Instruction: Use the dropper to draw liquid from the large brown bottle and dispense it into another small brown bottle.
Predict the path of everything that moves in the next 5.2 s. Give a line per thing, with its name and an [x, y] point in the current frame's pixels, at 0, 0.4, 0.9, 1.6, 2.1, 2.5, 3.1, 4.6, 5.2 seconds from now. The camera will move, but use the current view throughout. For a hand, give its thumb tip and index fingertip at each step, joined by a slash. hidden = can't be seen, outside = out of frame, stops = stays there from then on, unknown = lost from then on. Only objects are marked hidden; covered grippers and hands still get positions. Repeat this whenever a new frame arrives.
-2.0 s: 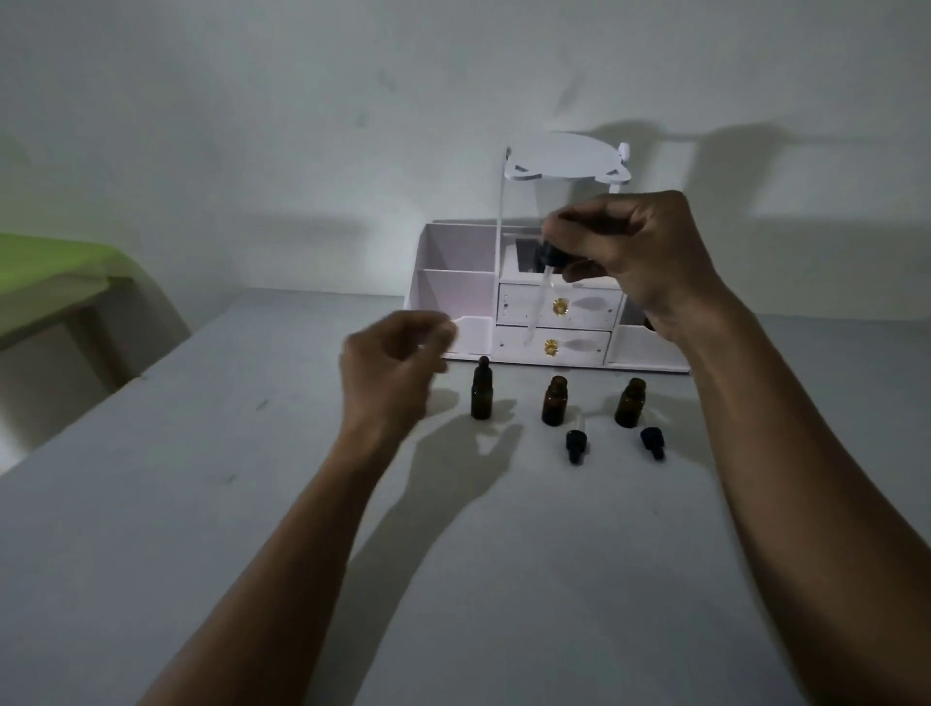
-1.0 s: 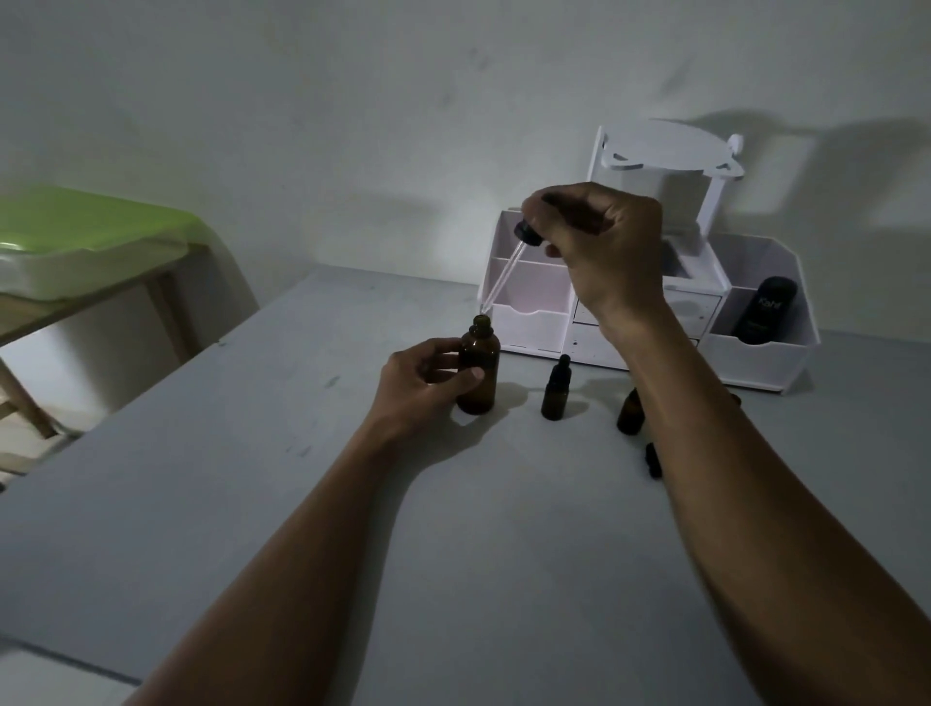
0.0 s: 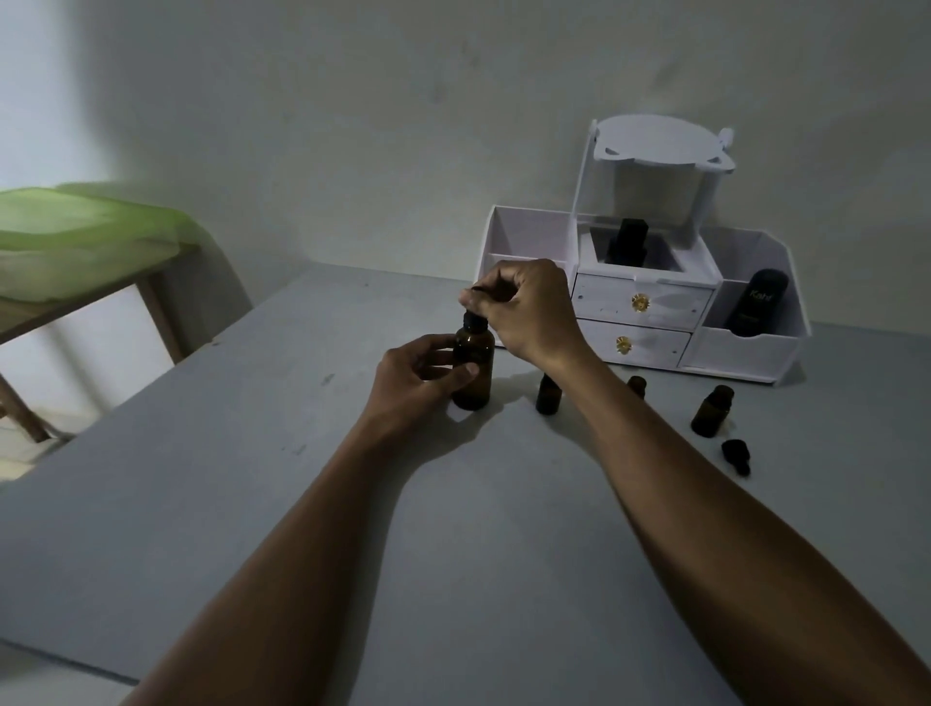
large glass dropper with black cap: [476, 319] [497, 250] [692, 232] [676, 297] [667, 308] [681, 275] [567, 225] [472, 315] [618, 173]
left hand: [473, 366]/[464, 334] [474, 365]/[449, 319] [627, 384]/[614, 355] [646, 411]/[629, 379] [634, 406]/[630, 378] [645, 406]/[621, 363] [463, 351]/[438, 317] [469, 366]/[463, 336] [492, 329]/[487, 313]
right hand: [465, 291]/[471, 295] [490, 219]/[497, 221] [693, 194]/[696, 189] [668, 268]/[671, 269] [658, 280]/[663, 281] [677, 243]/[680, 243] [575, 199]/[574, 197] [461, 286]/[465, 289] [625, 131]/[620, 130]

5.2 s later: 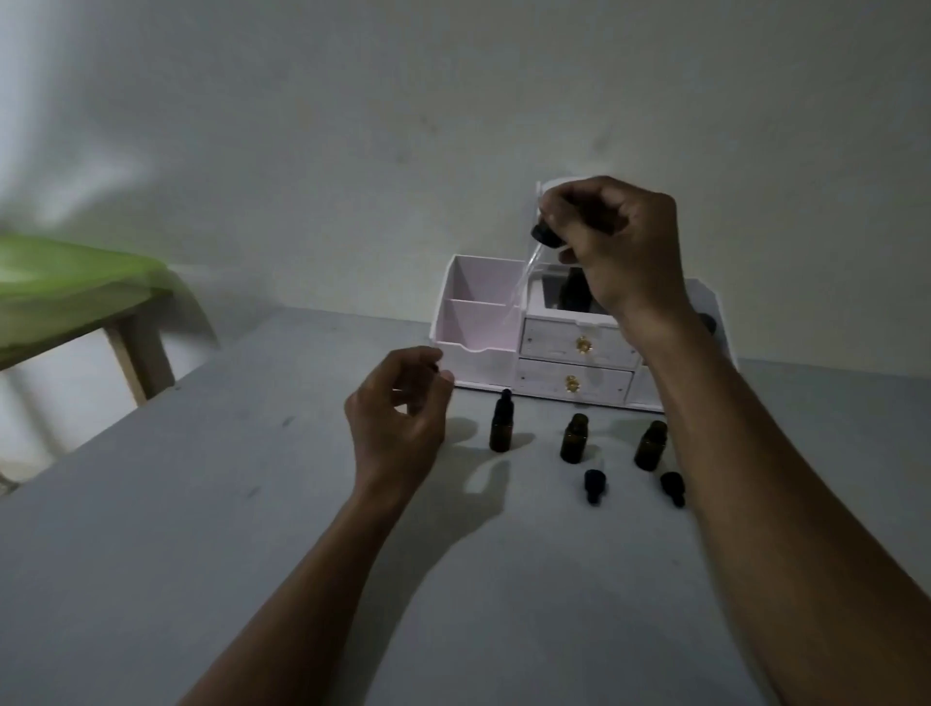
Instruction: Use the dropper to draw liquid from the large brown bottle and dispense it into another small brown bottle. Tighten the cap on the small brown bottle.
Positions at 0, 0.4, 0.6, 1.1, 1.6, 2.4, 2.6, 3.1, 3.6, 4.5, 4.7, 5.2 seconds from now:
large glass dropper with black cap: [547, 234] [616, 307] [611, 329] [612, 340] [615, 346] [552, 278] [503, 284] [441, 317] [434, 359] stops
small black dropper cap: [595, 483] [595, 483] [595, 483] [595, 483] [595, 483] [595, 483] [595, 483] [595, 483] [595, 483] [620, 384] [615, 387] [590, 411]
left hand: [445, 370]/[439, 356] [594, 421]/[572, 381] [600, 437]/[575, 399] [590, 443]/[584, 417] [585, 441]/[580, 414] [417, 362]/[411, 347] [424, 410]/[414, 370] [428, 407]/[423, 375] [429, 398]/[405, 354] [591, 444]/[572, 408] [588, 443]/[580, 415] [594, 450]/[597, 431]
right hand: [550, 200]/[547, 198] [610, 280]/[611, 276] [605, 303]/[608, 303] [607, 314]/[608, 313] [608, 320]/[613, 323] [557, 256]/[561, 249] [508, 263]/[511, 257] [435, 302]/[437, 281] [500, 375]/[498, 343] [617, 386]/[623, 364] [611, 388]/[619, 365] [574, 411]/[586, 401]

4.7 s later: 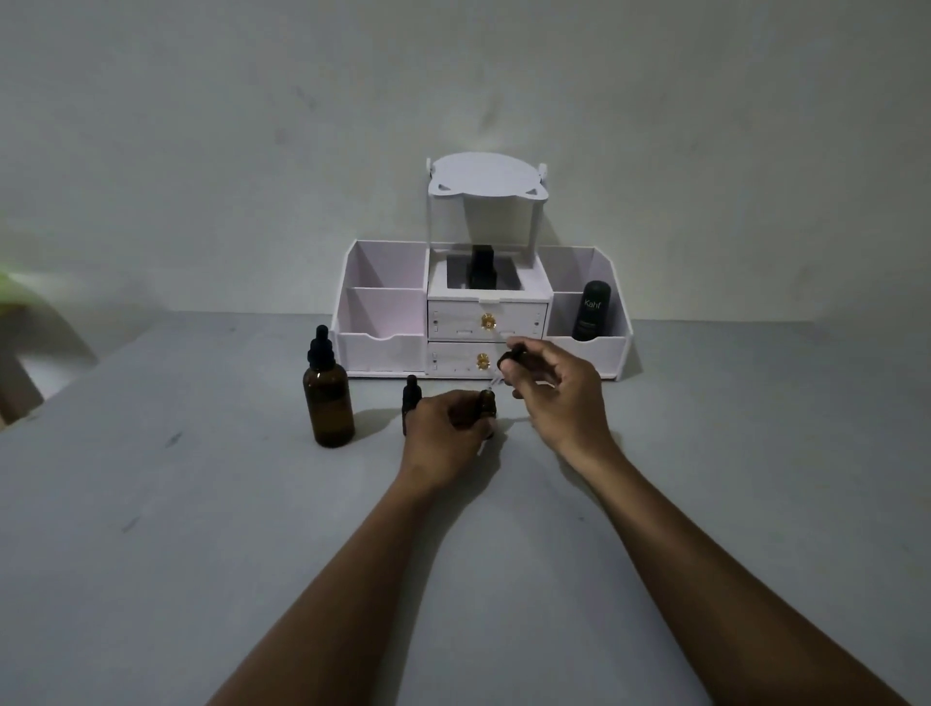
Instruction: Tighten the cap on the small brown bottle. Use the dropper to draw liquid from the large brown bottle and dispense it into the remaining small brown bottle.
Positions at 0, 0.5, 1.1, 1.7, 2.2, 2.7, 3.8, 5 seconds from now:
large glass dropper with black cap: [321, 354] [321, 354] [321, 354] [321, 354] [321, 354] [321, 354] [326, 355] [424, 207]
small black dropper cap: [509, 361] [490, 388] stops
left hand: [492, 419]/[484, 392] [496, 425]/[499, 406] [497, 424]/[497, 402] [499, 426]/[500, 404] [499, 426]/[495, 404] [502, 421]/[481, 384] [336, 407]/[320, 371] [353, 368]/[308, 333]
right hand: [504, 363]/[511, 339] [474, 390]/[486, 378] [490, 380]/[497, 350] [481, 382]/[495, 367] [491, 385]/[495, 362] [489, 381]/[499, 349] [322, 333]/[328, 325] [428, 181]/[429, 184]

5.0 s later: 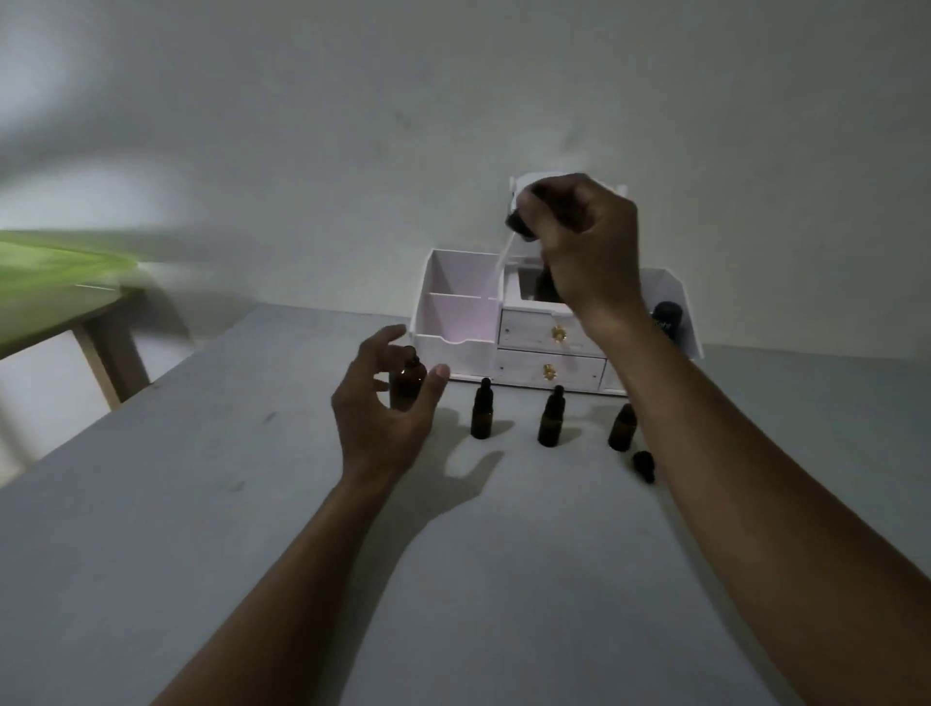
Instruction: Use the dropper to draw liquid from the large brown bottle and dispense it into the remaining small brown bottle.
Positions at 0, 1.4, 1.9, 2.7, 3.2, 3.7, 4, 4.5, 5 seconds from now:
large glass dropper with black cap: [521, 224] [654, 341] [654, 340] [539, 262] [448, 274] [409, 322] [408, 352] [406, 352] [430, 270]
left hand: [444, 365]/[404, 331] [625, 427]/[627, 409] [628, 428]/[622, 406] [407, 350]/[392, 331] [424, 397]/[406, 361] [419, 392]/[401, 363] stops
right hand: [529, 201]/[527, 203] [642, 327]/[650, 327] [644, 324]/[651, 325] [542, 238]/[542, 235] [450, 254]/[451, 249] [406, 307]/[406, 299] [400, 331]/[402, 322] [399, 330]/[401, 325] [428, 250]/[431, 245]

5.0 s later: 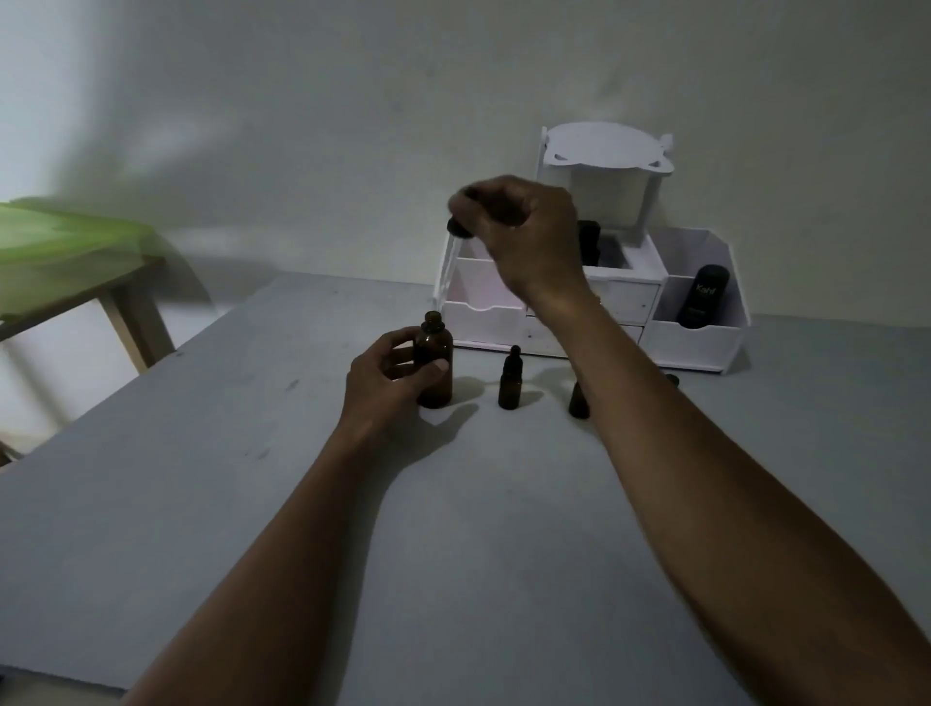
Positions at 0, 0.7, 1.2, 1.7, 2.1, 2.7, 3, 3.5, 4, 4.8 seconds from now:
large glass dropper with black cap: [461, 227] [714, 256] [711, 293] [707, 302] [709, 302] [732, 221] [611, 210] [492, 243] [440, 282] [436, 318]
left hand: [444, 363]/[426, 330] [662, 388]/[646, 363] [683, 401]/[645, 365] [667, 402]/[660, 379] [668, 403]/[661, 379] [615, 351]/[602, 317] [428, 314]/[407, 289] [438, 361]/[430, 328] stops
right hand: [459, 204]/[462, 199] [709, 230]/[712, 231] [703, 276]/[710, 272] [699, 282]/[712, 285] [698, 282]/[707, 280] [739, 187]/[741, 188] [622, 183]/[624, 179] [497, 222]/[498, 217] [434, 266]/[434, 258] [426, 296]/[431, 299]

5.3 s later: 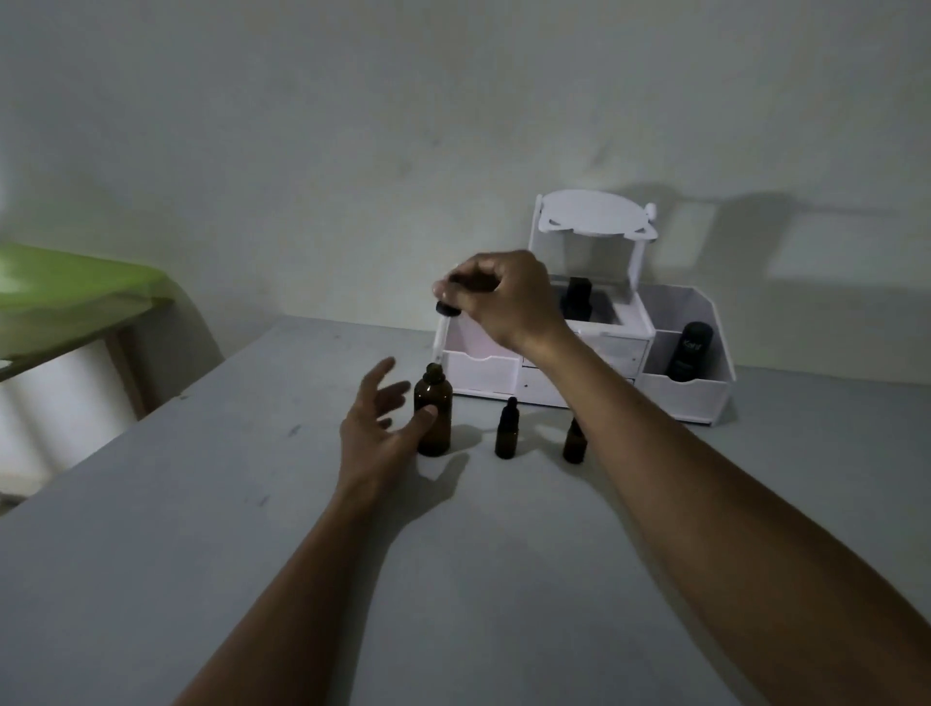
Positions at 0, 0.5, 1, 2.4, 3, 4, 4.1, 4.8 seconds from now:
large glass dropper with black cap: [449, 306] [655, 270] [697, 342] [689, 366] [693, 324] [471, 311] [461, 311] [429, 370]
left hand: [433, 407]/[401, 360] [601, 429]/[597, 410] [667, 455]/[633, 417] [655, 453]/[650, 431] [660, 475]/[642, 443] [419, 407]/[420, 383] [418, 408]/[420, 382] [415, 407]/[410, 379]
right hand: [441, 287]/[446, 287] [650, 247]/[653, 240] [691, 327]/[697, 319] [681, 351]/[688, 349] [692, 299]/[690, 296] [474, 297]/[483, 282] [465, 297]/[471, 282] [439, 359]/[447, 329]

